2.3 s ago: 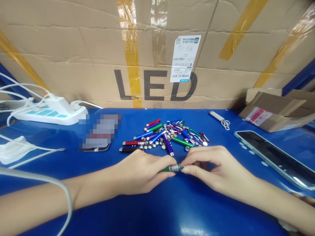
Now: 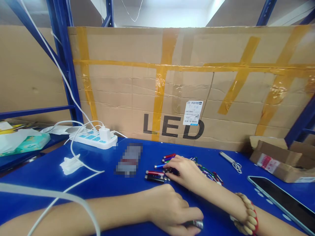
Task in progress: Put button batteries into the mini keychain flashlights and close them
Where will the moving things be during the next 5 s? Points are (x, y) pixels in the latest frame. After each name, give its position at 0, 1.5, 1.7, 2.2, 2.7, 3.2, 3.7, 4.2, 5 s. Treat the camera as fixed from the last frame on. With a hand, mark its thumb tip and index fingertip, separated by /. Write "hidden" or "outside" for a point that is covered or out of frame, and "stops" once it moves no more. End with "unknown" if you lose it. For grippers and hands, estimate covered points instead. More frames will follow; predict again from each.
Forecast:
green mini flashlight: (194, 224) (190, 197) (195, 203) (198, 216) (197, 208) (192, 204) (186, 193) (186, 195) (185, 196)
small metal end cap: hidden (203, 196) (206, 202) (206, 217) (202, 209) (201, 203) hidden hidden hidden
left hand: (196, 232)/(194, 218) (195, 202)/(198, 199) (197, 206)/(199, 208) (199, 215)/(194, 218) (197, 208)/(193, 213) (195, 206)/(196, 207) (191, 196)/(194, 192) (192, 198)/(194, 195) (192, 201)/(194, 197)
right hand: (167, 172)/(164, 169) (210, 197)/(200, 197) (205, 203)/(204, 204) (202, 215)/(208, 233) (198, 206)/(204, 230) (198, 197)/(204, 229) (204, 191)/(218, 213) (202, 180)/(212, 190) (184, 158)/(178, 157)

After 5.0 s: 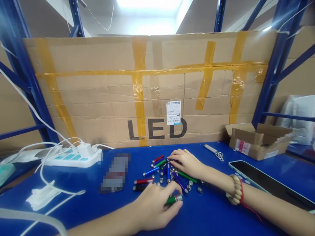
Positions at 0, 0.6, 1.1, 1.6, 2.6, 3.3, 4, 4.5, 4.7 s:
green mini flashlight: (173, 199) (169, 189) (172, 192) (176, 196) (177, 210) (180, 209) (177, 203) (178, 206) (178, 206)
small metal end cap: hidden (181, 163) (182, 186) (184, 193) (189, 210) (189, 209) hidden hidden hidden
left hand: (179, 203)/(182, 198) (175, 188)/(175, 186) (178, 194)/(177, 193) (181, 201)/(178, 201) (178, 212)/(183, 215) (184, 211)/(186, 209) (182, 206)/(184, 201) (183, 209)/(184, 205) (184, 208)/(183, 204)
right hand: (171, 159)/(166, 159) (185, 167)/(182, 167) (183, 185)/(181, 182) (183, 193)/(181, 186) (187, 208)/(201, 230) (189, 210)/(196, 217) (190, 169)/(197, 176) (184, 182)/(174, 163) (183, 183)/(174, 168)

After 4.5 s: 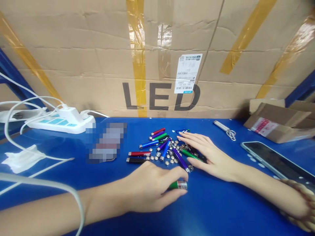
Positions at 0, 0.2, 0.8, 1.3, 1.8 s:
green mini flashlight: (177, 186) (177, 186) (176, 177) (171, 158) (171, 161)
left hand: (184, 190)/(185, 185) (185, 190)/(184, 185) (181, 179)/(184, 177) (179, 162)/(175, 157) (180, 170)/(178, 154)
right hand: (186, 159)/(177, 138) (185, 159)/(176, 142) (187, 159)/(179, 144) (193, 154)/(184, 145) (193, 149)/(185, 143)

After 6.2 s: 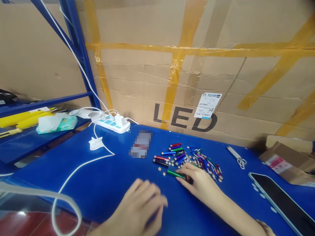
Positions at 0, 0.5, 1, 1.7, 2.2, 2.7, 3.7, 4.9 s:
green mini flashlight: (177, 174) (174, 167) (164, 156) (189, 176) (184, 175) (184, 178) (175, 169) (175, 175)
left hand: (155, 209)/(163, 206) (175, 170)/(177, 169) (165, 159)/(166, 157) (194, 177)/(195, 181) (184, 176)/(186, 179) (186, 180)/(189, 181) (175, 168)/(176, 167) (176, 176)/(183, 173)
right hand: (179, 176)/(175, 174) (178, 171)/(173, 168) (170, 181)/(163, 176) (191, 171)/(188, 175) (200, 174)/(196, 170) (196, 179)/(192, 175) (192, 172)/(188, 165) (188, 183)/(180, 168)

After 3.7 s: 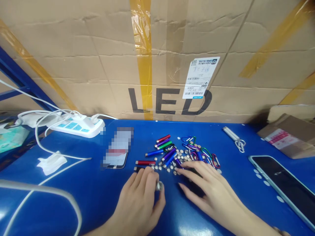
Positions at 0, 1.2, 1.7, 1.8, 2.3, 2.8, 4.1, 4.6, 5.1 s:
green mini flashlight: (158, 187) (159, 195) (161, 194) (163, 199) (167, 201) (169, 210) (167, 194) (170, 198) (174, 200)
left hand: (159, 184)/(160, 183) (162, 195)/(169, 191) (162, 196)/(166, 199) (164, 199)/(166, 206) (170, 200)/(168, 212) (176, 208)/(173, 219) (170, 194)/(170, 203) (170, 197)/(172, 203) (178, 202)/(178, 204)
right hand: (183, 181)/(177, 171) (179, 196)/(167, 178) (177, 205)/(165, 178) (176, 207)/(164, 178) (178, 192)/(174, 192) (187, 211)/(181, 205) (195, 165)/(196, 163) (193, 174)/(189, 175) (185, 198)/(178, 201)

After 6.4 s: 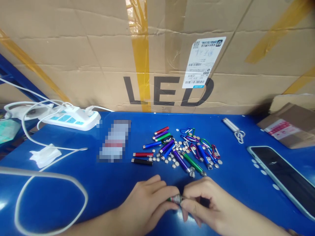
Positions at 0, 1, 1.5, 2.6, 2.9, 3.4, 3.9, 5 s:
green mini flashlight: (174, 199) (166, 193) (167, 195) (168, 196) (167, 196) (168, 196) (167, 193) (175, 207)
left hand: (177, 201)/(176, 204) (169, 195)/(172, 196) (171, 196)/(173, 197) (172, 199)/(174, 199) (171, 196)/(173, 198) (171, 197)/(174, 199) (170, 195)/(174, 195) (179, 211)/(176, 213)
right hand: (174, 204)/(187, 226) (185, 166)/(179, 152) (179, 175)/(173, 154) (184, 165)/(181, 162) (183, 167)/(173, 160) (183, 166)/(175, 162) (183, 168)/(180, 165) (182, 205)/(181, 222)

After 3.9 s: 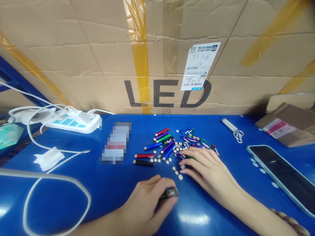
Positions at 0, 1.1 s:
green mini flashlight: (169, 193) (177, 206)
left hand: (172, 195)/(175, 195) (181, 209)/(178, 211)
right hand: (184, 168)/(181, 165) (184, 204)/(183, 221)

